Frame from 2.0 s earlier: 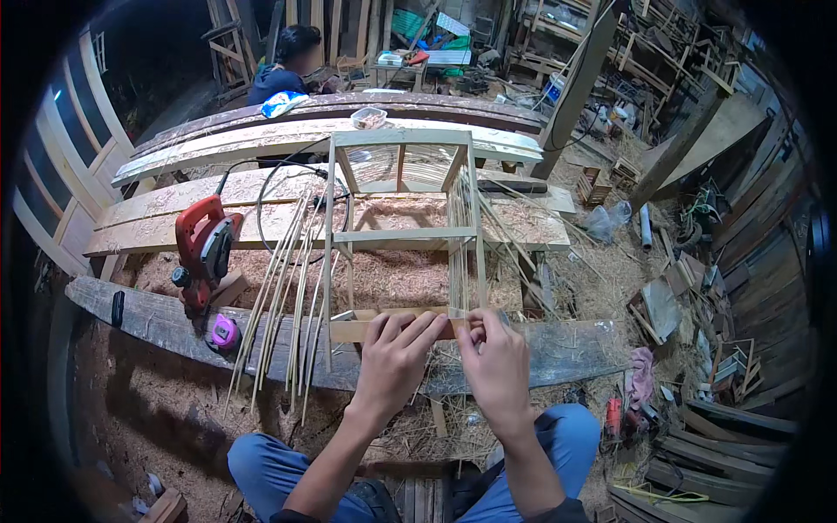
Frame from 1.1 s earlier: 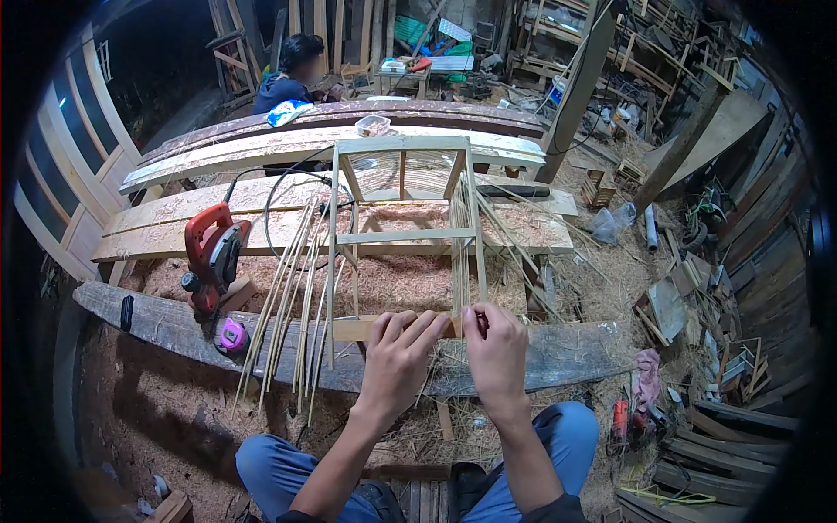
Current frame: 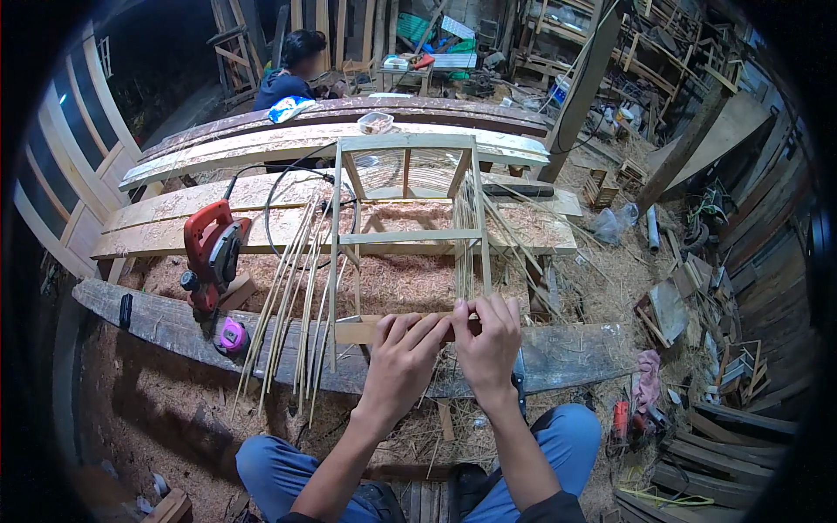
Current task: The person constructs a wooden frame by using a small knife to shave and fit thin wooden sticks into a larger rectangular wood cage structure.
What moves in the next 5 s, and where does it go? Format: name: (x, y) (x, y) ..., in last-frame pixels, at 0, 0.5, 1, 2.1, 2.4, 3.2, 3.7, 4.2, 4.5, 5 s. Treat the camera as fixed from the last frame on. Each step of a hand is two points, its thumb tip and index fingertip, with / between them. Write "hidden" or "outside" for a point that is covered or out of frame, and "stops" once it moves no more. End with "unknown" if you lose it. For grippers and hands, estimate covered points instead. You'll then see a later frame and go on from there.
small steel knife: (519, 373) (519, 373) (519, 373) (519, 373) (519, 373) (514, 354) (512, 348) (542, 339) (426, 375) (382, 392)
thin wooden stick: (460, 307) (463, 302) (465, 337) (446, 387) (463, 371) (468, 239) (496, 286) (441, 275) (433, 270) (456, 287)
left hand: (433, 345)/(446, 318) (431, 344)/(445, 319) (428, 342)/(443, 315) (385, 332)/(401, 312) (357, 345)/(364, 339) (436, 376)/(436, 369) (462, 381)/(462, 379) (422, 368)/(425, 362) (397, 391)/(402, 385) (395, 393)/(397, 384)
right hand: (463, 301)/(470, 315) (464, 304)/(471, 314) (463, 324)/(472, 330) (449, 391)/(462, 392) (480, 374)/(483, 368) (488, 372)/(499, 337) (507, 387)/(510, 346) (538, 357)/(563, 320) (431, 391)/(444, 345) (399, 404)/(391, 370)

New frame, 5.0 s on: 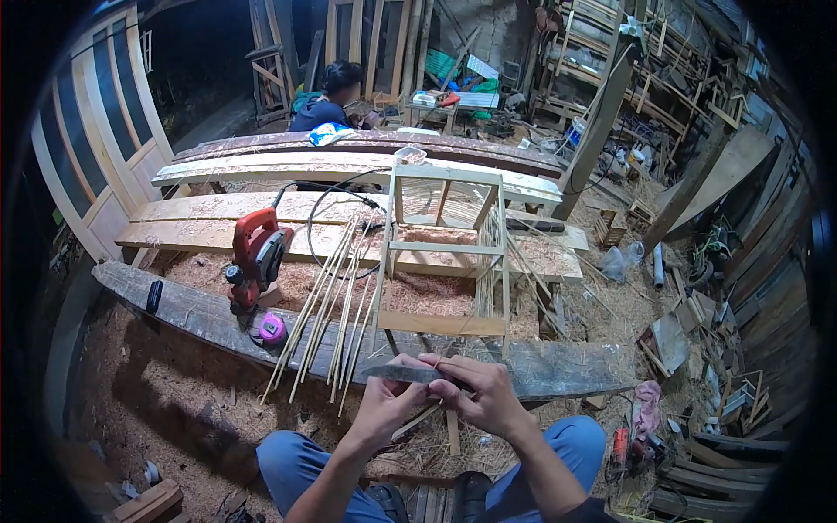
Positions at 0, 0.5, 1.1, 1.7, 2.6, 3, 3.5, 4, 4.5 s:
small steel knife: (418, 374) (392, 368) (460, 308) (396, 371) (494, 308) (407, 377) (471, 333) (458, 339) (437, 356)
thin wooden stick: (483, 293) (492, 297) (496, 269) (481, 284) (490, 264) (487, 287) (489, 275) (482, 271) (491, 271)
left hand: (427, 378)/(429, 372) (412, 376)/(416, 368) (396, 374)/(402, 369) (409, 383)/(414, 368) (400, 392)/(411, 376) (412, 386)/(421, 365) (414, 385)/(421, 369) (415, 393)/(426, 368) (404, 394)/(421, 365)
right hand: (431, 385)/(426, 358) (416, 385)/(410, 343) (471, 331)/(475, 296) (413, 389)/(410, 347) (503, 321)/(504, 298) (420, 393)/(418, 347) (481, 346)/(486, 314) (460, 360)/(466, 318) (449, 374)/(452, 334)

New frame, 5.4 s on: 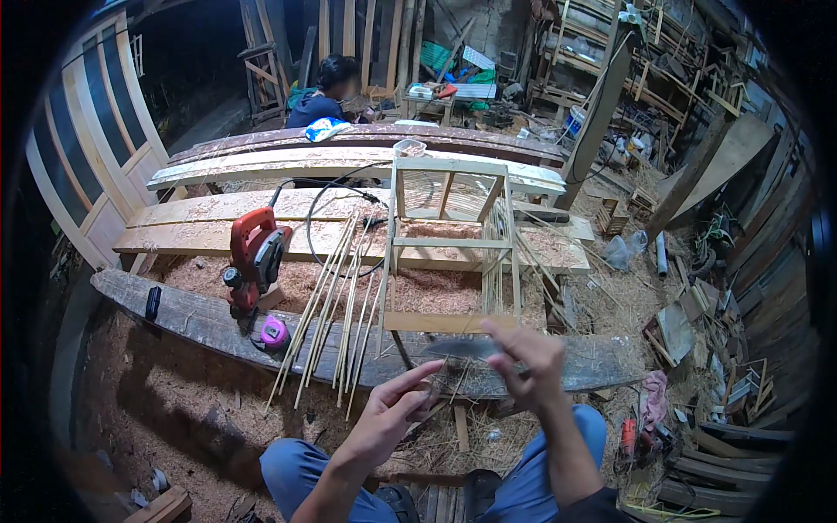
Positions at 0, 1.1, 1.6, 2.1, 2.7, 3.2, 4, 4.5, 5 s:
small steel knife: (473, 349) (427, 379) (461, 362) (435, 380) (438, 380) (461, 360) (435, 379) (451, 374) (440, 385)
thin wooden stick: (501, 267) (495, 268) (496, 271) (501, 264) (493, 268) (498, 262) (494, 271) (493, 267) (508, 285)
left hand: (424, 392)/(438, 360) (429, 386)/(437, 357) (434, 379)/(443, 348) (433, 384)/(440, 352) (432, 377)/(440, 344) (430, 388)/(440, 350) (431, 385)/(441, 353) (435, 389)/(446, 357) (438, 387)/(446, 353)
right hand: (485, 353)/(490, 315) (444, 386)/(441, 358) (459, 367)/(460, 338) (450, 383)/(452, 353) (452, 385)/(452, 350) (474, 370)/(474, 338) (449, 388)/(449, 359) (465, 382)/(464, 349) (455, 392)/(453, 359)

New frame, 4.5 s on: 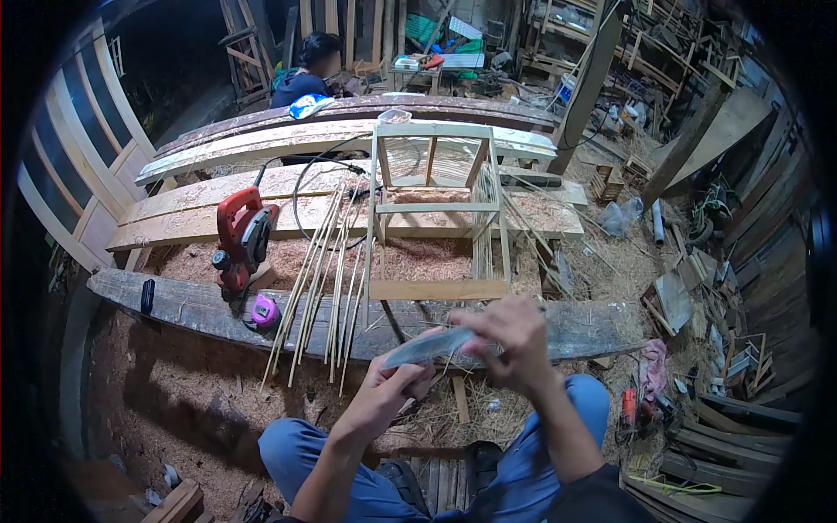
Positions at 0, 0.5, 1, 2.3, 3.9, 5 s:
small steel knife: (441, 343) (429, 354) (460, 323) (426, 354) (427, 358) (421, 371)
thin wooden stick: (480, 229) (496, 247) (473, 228) (489, 229) stops
right hand: (455, 350)/(454, 316) (446, 361)/(442, 326) (472, 335)/(475, 294) (446, 358)/(439, 322) (445, 361)/(442, 325) (436, 376)/(435, 346)

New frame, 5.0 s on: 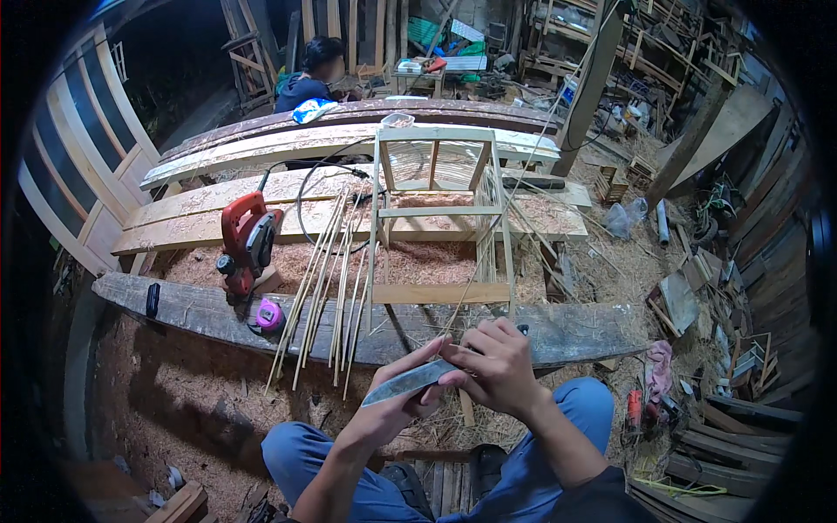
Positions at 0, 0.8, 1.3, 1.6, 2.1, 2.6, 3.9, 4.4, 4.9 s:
small steel knife: (424, 375) (419, 372) (420, 370) (419, 370) (463, 322) (430, 370) (427, 371) (474, 323) (434, 359)
thin wooden stick: (494, 235) (508, 254) (515, 261) (525, 260) (503, 249) (517, 247) (517, 246) (501, 239) (508, 243)
left hand: (430, 367)/(438, 332) (436, 373)/(429, 353) (432, 373)/(437, 364) (428, 374)/(432, 363) (434, 377)/(444, 348) (430, 374)/(440, 347) (429, 371)/(437, 336) stops
right hand: (438, 380)/(437, 350) (436, 376)/(434, 351) (436, 387)/(422, 347) (435, 383)/(427, 342) (469, 343)/(471, 300) (439, 383)/(437, 329) (439, 380)/(445, 352) (467, 346)/(473, 318) (444, 370)/(452, 341)

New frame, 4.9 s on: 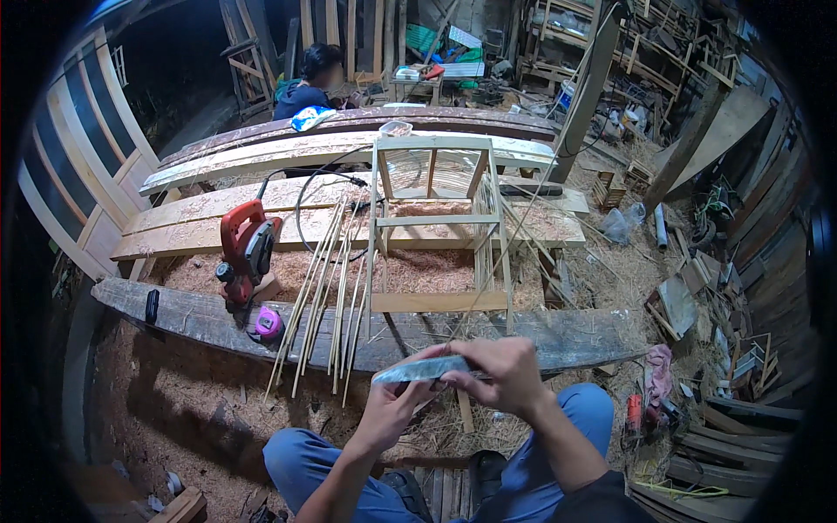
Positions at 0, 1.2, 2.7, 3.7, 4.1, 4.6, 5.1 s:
small steel knife: (433, 367) (445, 359) (428, 371) (448, 358) (474, 334) (438, 372) (450, 350)
thin wooden stick: (506, 252) (496, 257) (512, 255) (501, 263) (504, 270) (525, 288) (507, 282)
right hand: (443, 378)/(450, 349) (451, 372)/(460, 342) (439, 381)/(450, 353) (450, 371)/(469, 343) (470, 354)/(484, 330) (445, 382)/(461, 352) (456, 360)/(467, 337)

